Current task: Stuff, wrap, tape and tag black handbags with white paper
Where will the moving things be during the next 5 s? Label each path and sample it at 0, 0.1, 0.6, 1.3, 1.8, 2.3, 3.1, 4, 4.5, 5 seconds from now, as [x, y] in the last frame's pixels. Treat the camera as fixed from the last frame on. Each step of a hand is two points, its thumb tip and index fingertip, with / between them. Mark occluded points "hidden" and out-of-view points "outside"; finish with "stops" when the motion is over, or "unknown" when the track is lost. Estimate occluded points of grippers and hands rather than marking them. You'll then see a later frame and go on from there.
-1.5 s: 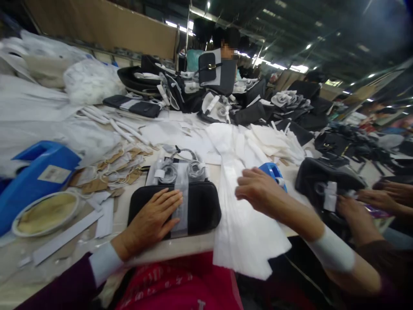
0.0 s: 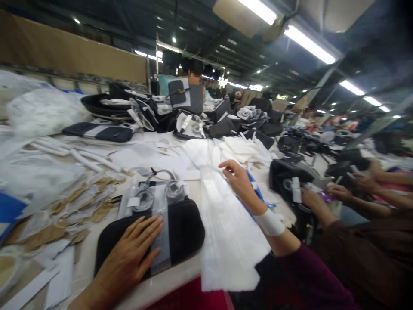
left hand: [156, 249]/[166, 225] [157, 250]/[166, 225] [157, 247]/[168, 225] [156, 248]/[165, 227] [157, 248]/[164, 228] [158, 248]/[164, 227] [149, 247]/[161, 227] [152, 183]/[154, 173] [125, 172]/[123, 173] [114, 164]/[109, 166]
right hand: [225, 173]/[221, 170] [260, 178]/[256, 175] [271, 199]/[269, 195] [261, 212]/[263, 221] [155, 212]/[163, 214] [150, 209]/[157, 211] [167, 178]/[163, 171] [171, 176]/[169, 166] [165, 169]/[163, 171] [169, 168]/[167, 173]

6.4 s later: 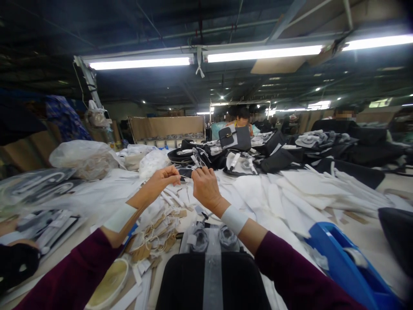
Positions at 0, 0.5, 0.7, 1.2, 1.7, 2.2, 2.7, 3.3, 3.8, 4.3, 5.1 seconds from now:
brown paper hang tag with string: [190, 179] [199, 204] [202, 213] [202, 218] [222, 222] [234, 217] [236, 216] [247, 207] [230, 217] [229, 217] [219, 213]
left hand: [182, 178]/[179, 179] [194, 178]/[189, 181] [197, 176]/[193, 178] [213, 183]/[217, 181] [200, 201]/[207, 199] [213, 198]/[211, 197] [210, 195]/[206, 196] [215, 194]/[213, 197] [216, 223]/[220, 224] [222, 220]/[224, 220] [220, 217]/[219, 211]
right hand: [195, 178]/[194, 180] [202, 189]/[200, 189] [203, 198]/[200, 197] [197, 211]/[189, 202] [206, 205]/[209, 202] [215, 202]/[219, 203] [215, 194]/[214, 201] [228, 192]/[229, 194] [223, 206]/[224, 206] [222, 213]/[222, 214] [225, 214]/[220, 210]

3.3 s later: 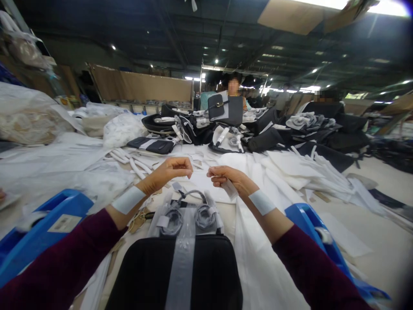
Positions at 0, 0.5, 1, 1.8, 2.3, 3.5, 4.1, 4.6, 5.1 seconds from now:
brown paper hang tag with string: [230, 189] [209, 197] [208, 197] [196, 196] [195, 192] [203, 188] [201, 187] [207, 179] [207, 177]
left hand: [192, 174]/[189, 177] [192, 203]/[198, 204] [199, 200]/[202, 200] [197, 200]/[197, 193] [186, 196]/[182, 186] [197, 192]/[199, 192] [201, 199]/[201, 200] [201, 198]/[199, 201] [189, 200]/[199, 193]
right hand: [210, 171]/[211, 174] [203, 186]/[204, 186] [201, 193]/[200, 194] [203, 197]/[197, 191] [199, 190]/[200, 191] [201, 190]/[199, 196] [197, 191]/[198, 199] [204, 183]/[202, 190] [201, 176]/[203, 185]

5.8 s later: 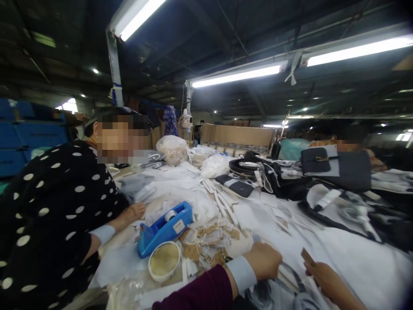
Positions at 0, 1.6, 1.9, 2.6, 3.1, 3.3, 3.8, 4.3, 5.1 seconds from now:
black handbag with wrapped straps: [265, 301] outside outside outside outside outside outside outside outside
brown paper hang tag with string: [308, 257] [318, 286] stops
left hand: [273, 273]/[276, 269] [232, 305]/[231, 290] [236, 278]/[236, 259] unknown
right hand: [302, 265]/[310, 276] outside outside outside unknown

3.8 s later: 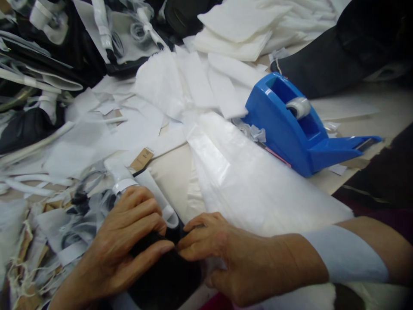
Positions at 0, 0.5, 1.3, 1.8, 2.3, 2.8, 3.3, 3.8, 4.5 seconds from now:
black handbag with wrapped straps: [148, 267] [151, 273] [149, 271] [153, 260] [138, 233] [131, 218] hidden hidden [142, 257]
left hand: [168, 240]/[160, 241] [172, 228]/[171, 235] [164, 220]/[173, 223] [164, 213]/[175, 212] [163, 212]/[169, 218] [160, 208]/[167, 216] unknown
right hand: [214, 277]/[199, 286] [204, 273]/[197, 266] [221, 252]/[214, 271] [195, 247]/[184, 230] [157, 273]/[162, 230] [185, 111]/[174, 104] [182, 81]/[186, 69] [162, 20]/[139, 5] [186, 201]/[185, 192]

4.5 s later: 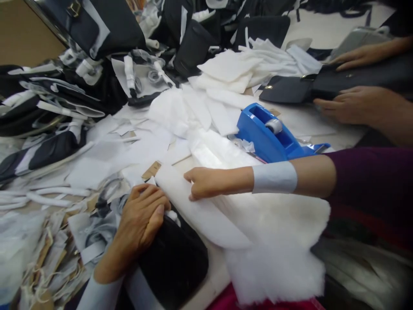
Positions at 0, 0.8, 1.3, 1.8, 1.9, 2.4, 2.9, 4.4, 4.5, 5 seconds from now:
black handbag with wrapped straps: [155, 254] [152, 258] [152, 256] [156, 259] [157, 259] [156, 257] [154, 259] [148, 265] [149, 262] [135, 298]
folded white padding sheet: [201, 209] [196, 220] [203, 227] [199, 225] [198, 224] [193, 221] [180, 212] hidden hidden hidden
left hand: [163, 207]/[168, 215] [160, 205]/[166, 216] [161, 206]/[166, 216] [168, 203]/[175, 196] [171, 203]/[179, 197] [168, 205]/[177, 203] [166, 205]/[178, 200] [182, 204]/[179, 213] [182, 204]/[179, 214] [185, 209]/[178, 216]
right hand: [194, 200]/[193, 192] [175, 212]/[172, 207] [173, 215]/[176, 212] unknown

